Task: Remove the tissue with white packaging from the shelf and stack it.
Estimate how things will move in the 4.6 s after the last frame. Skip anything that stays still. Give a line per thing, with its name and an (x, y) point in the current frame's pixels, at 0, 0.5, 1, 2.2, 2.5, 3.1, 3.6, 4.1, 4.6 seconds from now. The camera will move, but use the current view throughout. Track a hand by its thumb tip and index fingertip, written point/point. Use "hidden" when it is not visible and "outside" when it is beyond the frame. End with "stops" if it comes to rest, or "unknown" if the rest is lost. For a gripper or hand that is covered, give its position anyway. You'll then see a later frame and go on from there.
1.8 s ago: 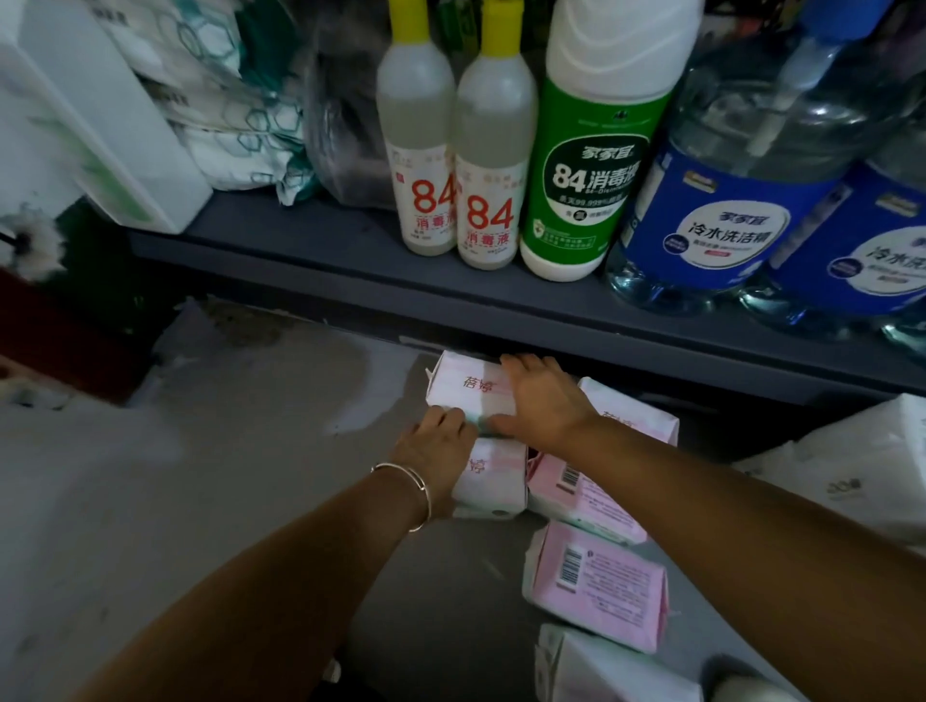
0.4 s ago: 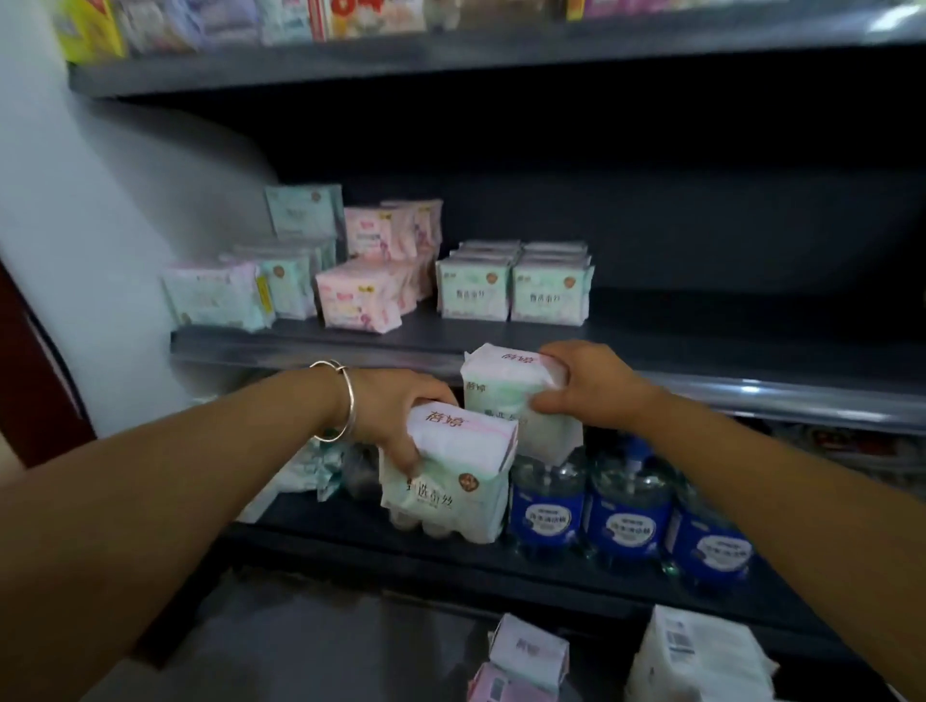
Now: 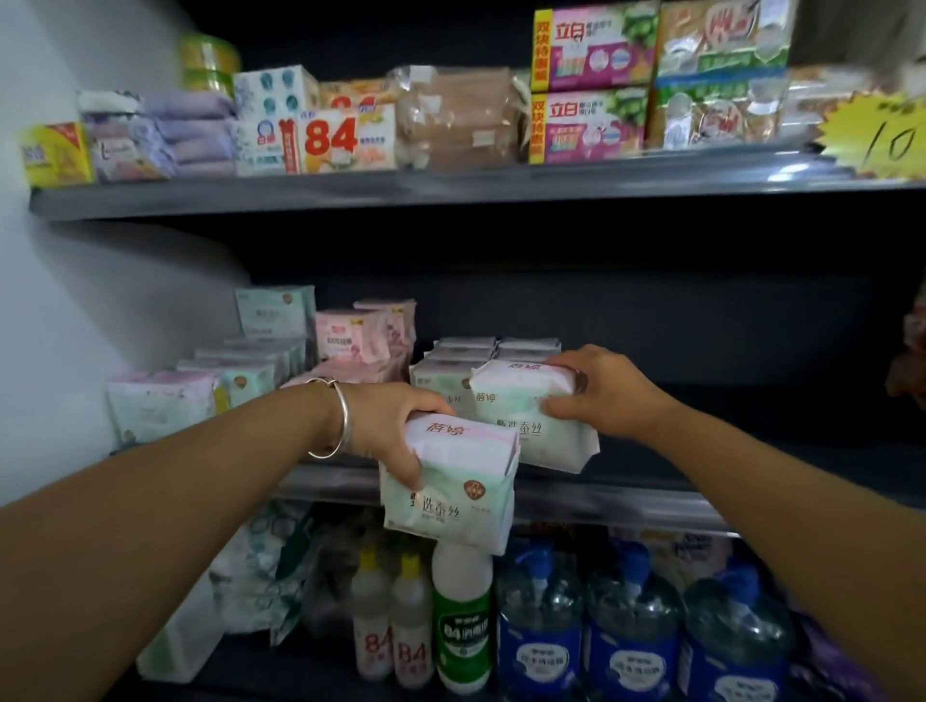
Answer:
mint and pink tissue pack: (532, 414) (525, 320) (531, 316) stops
mint and pink tissue pack: (453, 481) (454, 377) (461, 330) (466, 324) stops
left hand: (419, 487)/(456, 436) (434, 369)/(457, 336) (450, 329)/(461, 300) (460, 321)/(468, 293) (452, 320)/(452, 277) (431, 345)/(428, 339) (447, 335)/(447, 329) (462, 395)/(458, 365) outside/(501, 657)
right hand: (542, 403)/(537, 375) (532, 307)/(536, 285) (538, 305)/(540, 285) (484, 285)/(484, 283) (465, 320)/(470, 294) (473, 308)/(472, 287) (473, 316)/(473, 281) (503, 396)/(499, 375) outside/(558, 663)

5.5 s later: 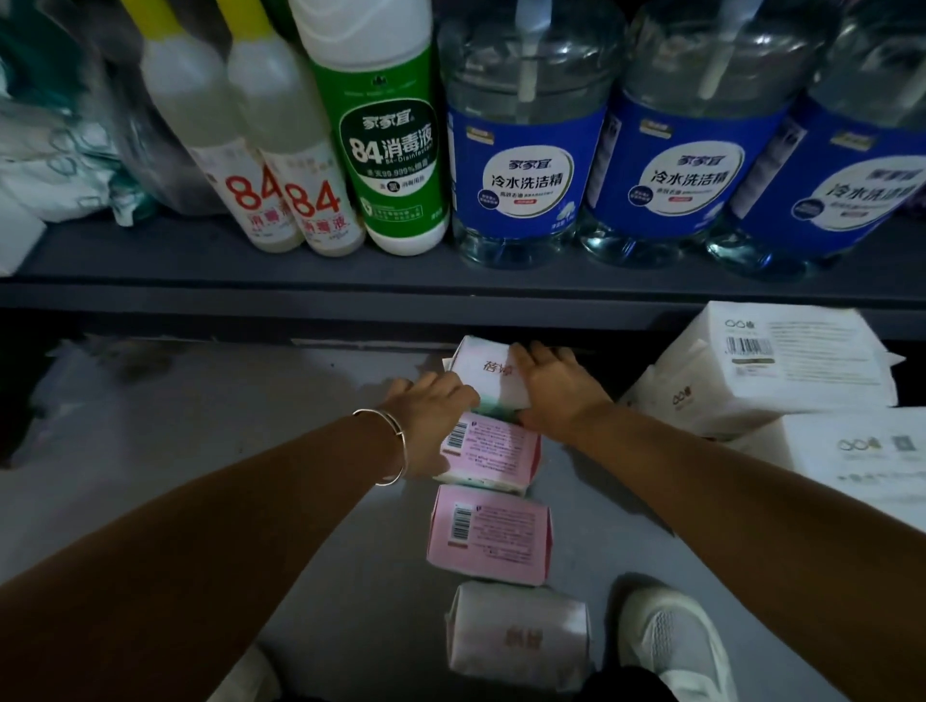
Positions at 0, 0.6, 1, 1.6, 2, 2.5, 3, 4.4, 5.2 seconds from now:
mint and pink tissue pack: (489, 375) (509, 376) (519, 357) hidden hidden hidden hidden hidden hidden
mint and pink tissue pack: (488, 453) (492, 449) (455, 430) hidden hidden hidden hidden hidden hidden
left hand: (455, 452)/(483, 392) (460, 457)/(487, 399) (403, 426)/(453, 365) unknown
right hand: (517, 411)/(516, 340) (533, 406)/(534, 345) (531, 388)/(534, 328) unknown

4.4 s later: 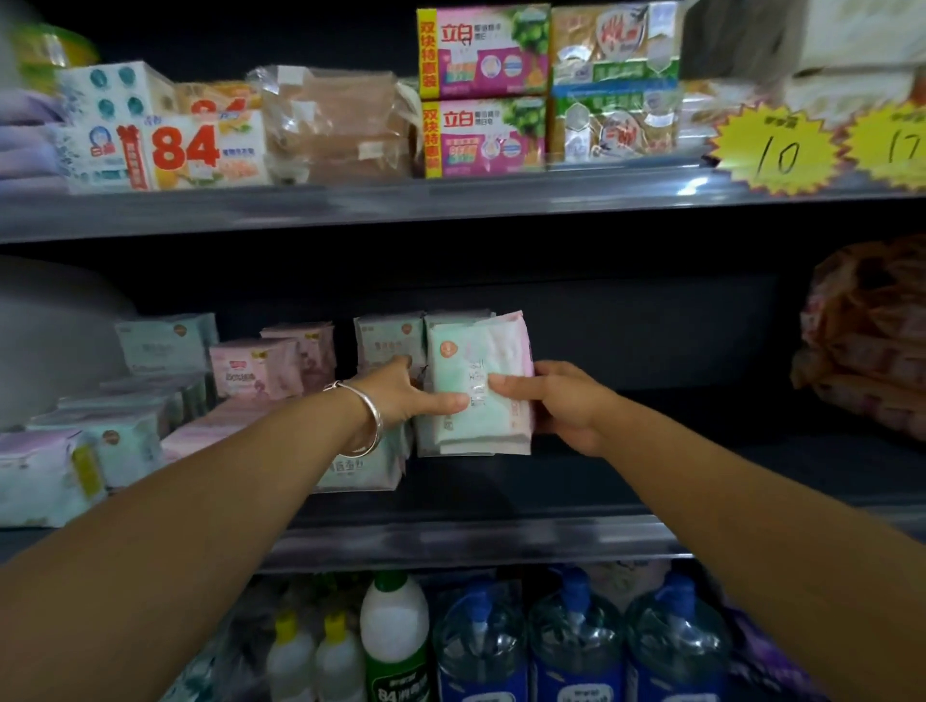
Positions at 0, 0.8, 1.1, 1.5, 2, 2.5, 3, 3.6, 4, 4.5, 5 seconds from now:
mint and pink tissue pack: (479, 384) (433, 399) (456, 417) (460, 439) (447, 442) (450, 450) stops
left hand: (481, 405)/(433, 375) (435, 409)/(414, 382) (435, 444)/(448, 379) (388, 431)/(400, 388) (381, 491)/(389, 470) outside/(392, 696) outside outside outside outside outside
right hand: (486, 384)/(485, 379) (472, 407)/(482, 364) (470, 451)/(466, 361) (472, 455)/(481, 401) (456, 448)/(468, 387) outside/(441, 650) outside outside outside outside outside

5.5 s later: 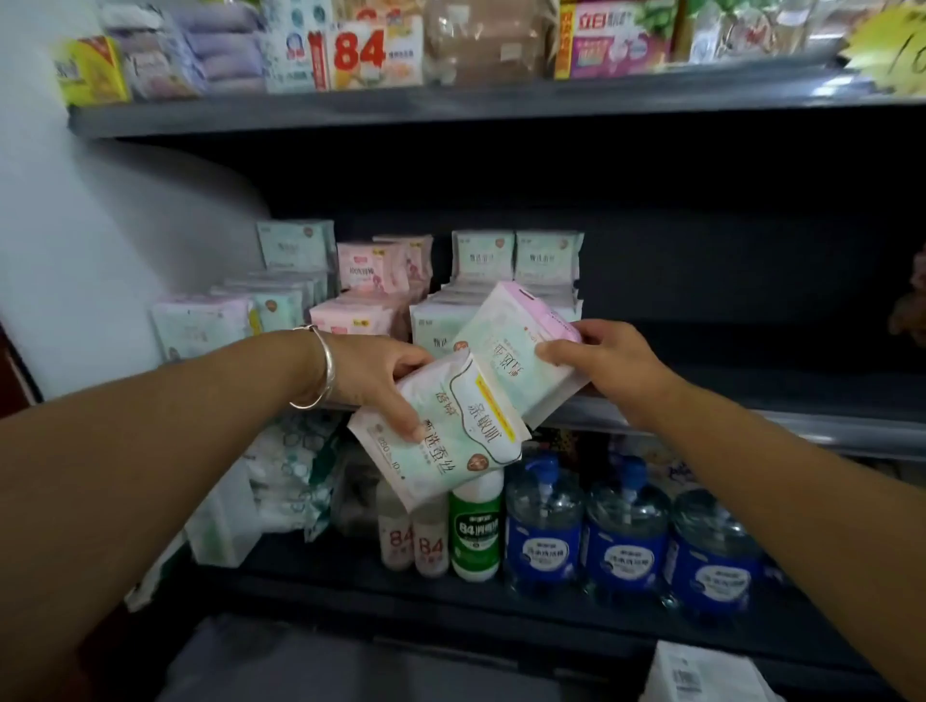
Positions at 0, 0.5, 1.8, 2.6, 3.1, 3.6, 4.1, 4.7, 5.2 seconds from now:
mint and pink tissue pack: (518, 352) (568, 269) (543, 243) (538, 235) (540, 235) (543, 232) (545, 240) (543, 239) (535, 220)
mint and pink tissue pack: (440, 427) (472, 295) (484, 208) (484, 214) (463, 218) (472, 229) (482, 243) (479, 242) (470, 203)
left hand: (413, 439)/(437, 399) (459, 313)/(463, 282) (505, 242)/(482, 199) (489, 239)/(475, 226) (474, 239)/(454, 223) (486, 240)/(486, 197) (476, 271)/(496, 222) (467, 264)/(483, 216) (539, 227)/(523, 230)
right hand: (536, 352)/(542, 343) (581, 267)/(591, 270) (552, 240)/(569, 255) (542, 237)/(558, 241) (554, 236)/(567, 245) (552, 232)/(569, 241) (557, 241)/(570, 248) (557, 239)/(570, 247) (550, 232)/(548, 243)

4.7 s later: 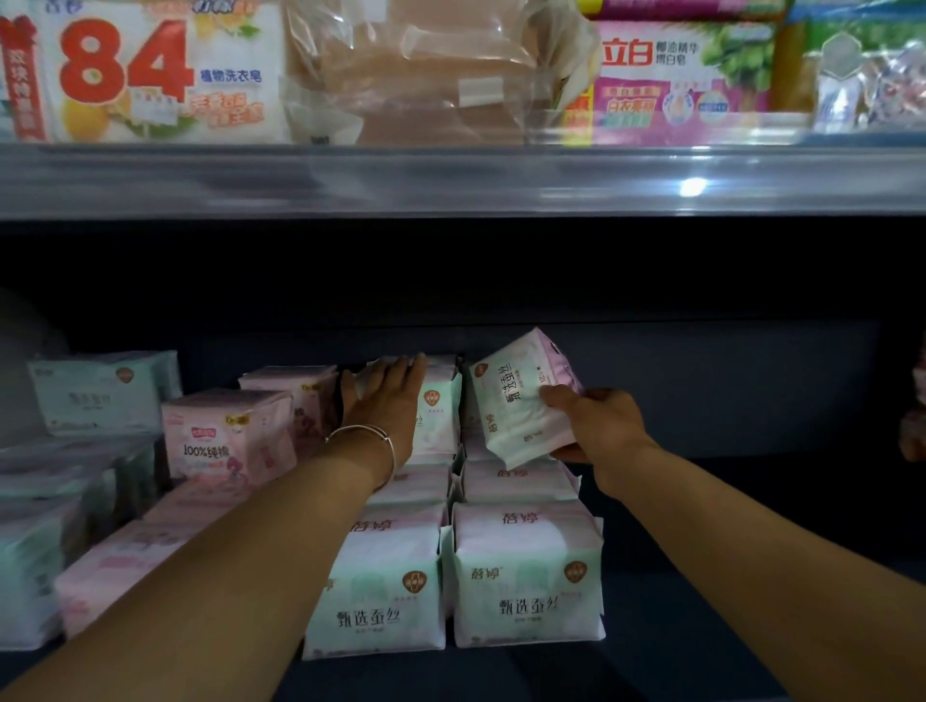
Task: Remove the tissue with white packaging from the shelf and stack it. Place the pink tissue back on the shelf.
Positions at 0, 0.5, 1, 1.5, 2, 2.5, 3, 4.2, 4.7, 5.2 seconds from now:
mint and pink tissue pack: (524, 397) (514, 378) (500, 426) (527, 389) (501, 412) stops
mint and pink tissue pack: (420, 411) (397, 413) stops
left hand: (394, 420)/(416, 346) (528, 391)/(488, 380) (477, 467)/(487, 357) (427, 428)/(449, 408) (431, 440)/(455, 431) (436, 444)/(453, 436) (570, 625)/(537, 539) outside outside outside
right hand: (537, 386)/(555, 395) (540, 392)/(529, 398) (527, 456)/(542, 356) (544, 386)/(565, 352) (519, 413)/(538, 359) (551, 427)/(554, 373) (704, 633)/(654, 549) outside outside outside

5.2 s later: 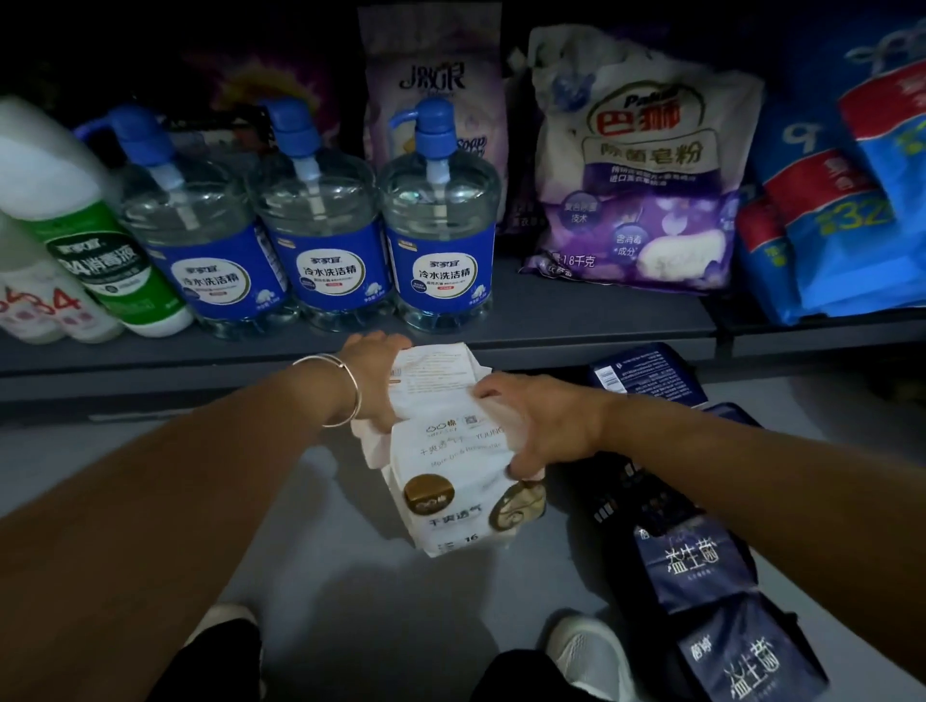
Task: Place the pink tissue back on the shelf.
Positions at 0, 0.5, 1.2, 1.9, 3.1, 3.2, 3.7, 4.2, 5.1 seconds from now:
white tissue pack with gold cat: (463, 478) (472, 404) hidden outside outside outside outside outside outside
white tissue pack with gold cat: (427, 385) (368, 286) outside outside outside outside outside outside outside
left hand: (398, 426)/(410, 342) (350, 294)/(379, 220) unknown
right hand: (509, 470)/(471, 389) (550, 329)/(487, 290) unknown

